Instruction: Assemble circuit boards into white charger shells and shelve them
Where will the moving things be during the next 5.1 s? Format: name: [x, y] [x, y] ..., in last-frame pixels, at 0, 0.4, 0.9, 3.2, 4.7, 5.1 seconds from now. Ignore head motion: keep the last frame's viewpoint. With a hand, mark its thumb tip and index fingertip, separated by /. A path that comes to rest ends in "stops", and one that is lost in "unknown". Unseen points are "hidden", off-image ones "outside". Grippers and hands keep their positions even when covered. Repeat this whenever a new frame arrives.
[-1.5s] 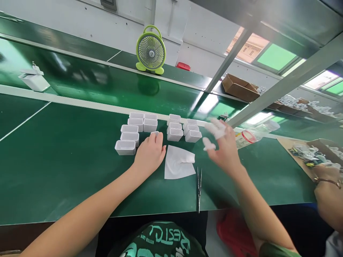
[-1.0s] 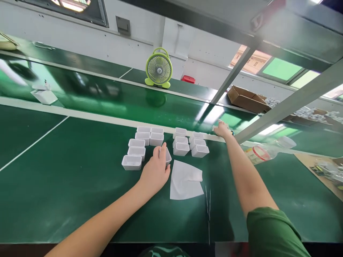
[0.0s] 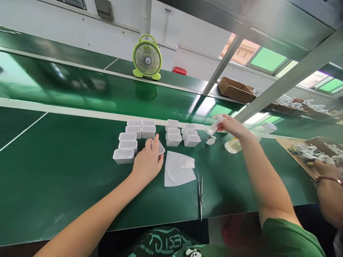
white charger shell: [160, 148] [159, 148] [177, 162] [191, 196] stops
circuit board with plug cap: [212, 133] [204, 135] [244, 136] hidden hidden hidden
left hand: [160, 154]/[157, 136] [161, 154]/[154, 140] [181, 174]/[177, 155] [197, 209]/[203, 183] [197, 208]/[200, 183] [198, 210]/[200, 182]
right hand: [216, 118]/[213, 119] [204, 132]/[207, 131] [249, 132]/[234, 129] unknown

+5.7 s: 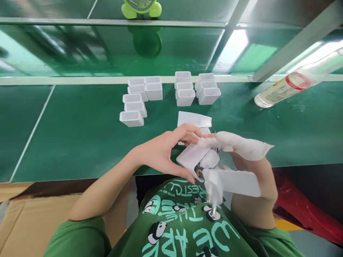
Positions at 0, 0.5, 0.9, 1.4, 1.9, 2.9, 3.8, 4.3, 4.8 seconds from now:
white charger shell: [192, 158] [161, 151] [164, 152] [154, 154] [140, 157] [148, 168] [212, 53] [209, 57] [200, 53]
circuit board with plug cap: [206, 164] [158, 149] [160, 149] [155, 146] [153, 146] hidden hidden hidden hidden
left hand: [192, 180]/[208, 140] [154, 153]/[150, 139] [156, 164]/[163, 162] [162, 166]/[143, 143] [111, 175]/[95, 156] [173, 195]/[156, 147] [170, 118]/[174, 108] [156, 106]/[154, 98] [167, 115]/[168, 107]
right hand: [212, 169]/[207, 142] [168, 157]/[166, 144] [170, 157]/[166, 145] [171, 158]/[152, 151] [172, 162]/[152, 154] [167, 160]/[161, 154] [208, 54]/[211, 47] [213, 57]/[217, 49] unknown

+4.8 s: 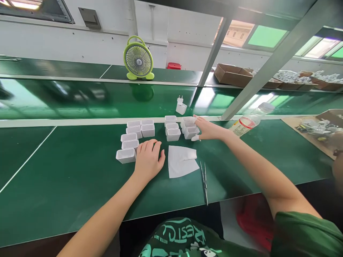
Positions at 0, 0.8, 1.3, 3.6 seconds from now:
left hand: [161, 150]/[162, 143] [145, 138]/[141, 131] [133, 136]/[131, 129] unknown

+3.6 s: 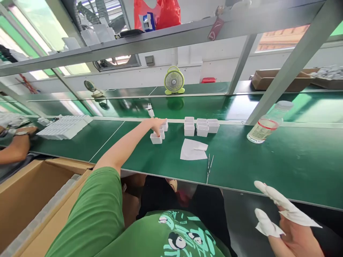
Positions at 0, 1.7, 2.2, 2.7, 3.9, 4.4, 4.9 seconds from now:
row of five white shells: hidden [152, 144] [153, 147] [154, 150] [134, 165] [132, 169] [132, 171]
white wiping cloth: [193, 150] [193, 150] [193, 150] [193, 150] [164, 148] [154, 133] [146, 122]
clear plastic bottle: [269, 124] [219, 136] [215, 134] [240, 128] [210, 125] stops
right hand: [256, 216]/[267, 190] [220, 141]/[216, 134] [217, 139]/[210, 132] [232, 136]/[247, 122] [159, 158]/[163, 147] unknown

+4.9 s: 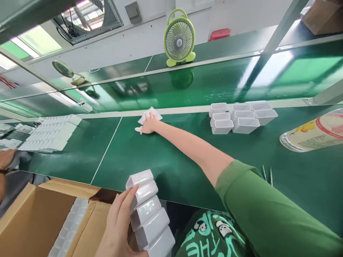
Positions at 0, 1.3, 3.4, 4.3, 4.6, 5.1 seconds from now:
row of five white shells: [150, 214] [143, 227] [179, 179] [178, 179] [178, 179] [181, 178]
white wiping cloth: [150, 117] [187, 116] [200, 136] stops
clear plastic bottle: [315, 131] [315, 131] [321, 125] [238, 125] [240, 123] outside
left hand: [152, 230]/[135, 187] [151, 241]/[129, 191] [184, 189]/[168, 152] [144, 184]/[126, 169] [143, 186]/[124, 171] [192, 204]/[185, 160]
right hand: [139, 133]/[141, 125] [171, 142]/[180, 129] [294, 129]/[328, 105] [242, 128]/[230, 116] [247, 129]/[240, 109] [318, 127]/outside

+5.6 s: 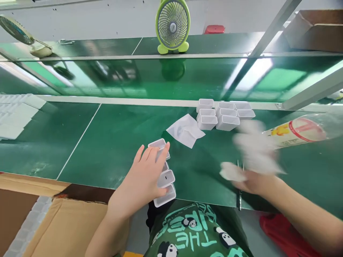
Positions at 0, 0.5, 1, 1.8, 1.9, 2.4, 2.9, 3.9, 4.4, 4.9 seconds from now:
row of five white shells: [163, 173] [128, 197] [121, 201] [117, 207] [118, 204] [120, 211] [115, 219] [114, 220] [114, 220] [131, 204]
white wiping cloth: [185, 131] [162, 126] [153, 121] [180, 124] [169, 134] [165, 112] [127, 150] [109, 137] [112, 123] hidden
left hand: [163, 181]/[170, 146] [124, 208]/[114, 164] [119, 216]/[102, 169] [116, 222]/[95, 178] [117, 220]/[98, 176] [117, 227]/[101, 181] [113, 237]/[92, 190] unknown
right hand: [219, 159]/[227, 124] [157, 139]/[162, 126] [145, 137]/[151, 125] [167, 139]/[175, 120] [157, 154]/[165, 134] [151, 132]/[155, 119] [133, 155]/[139, 141] [111, 153]/[109, 143] [106, 148]/[105, 138] unknown

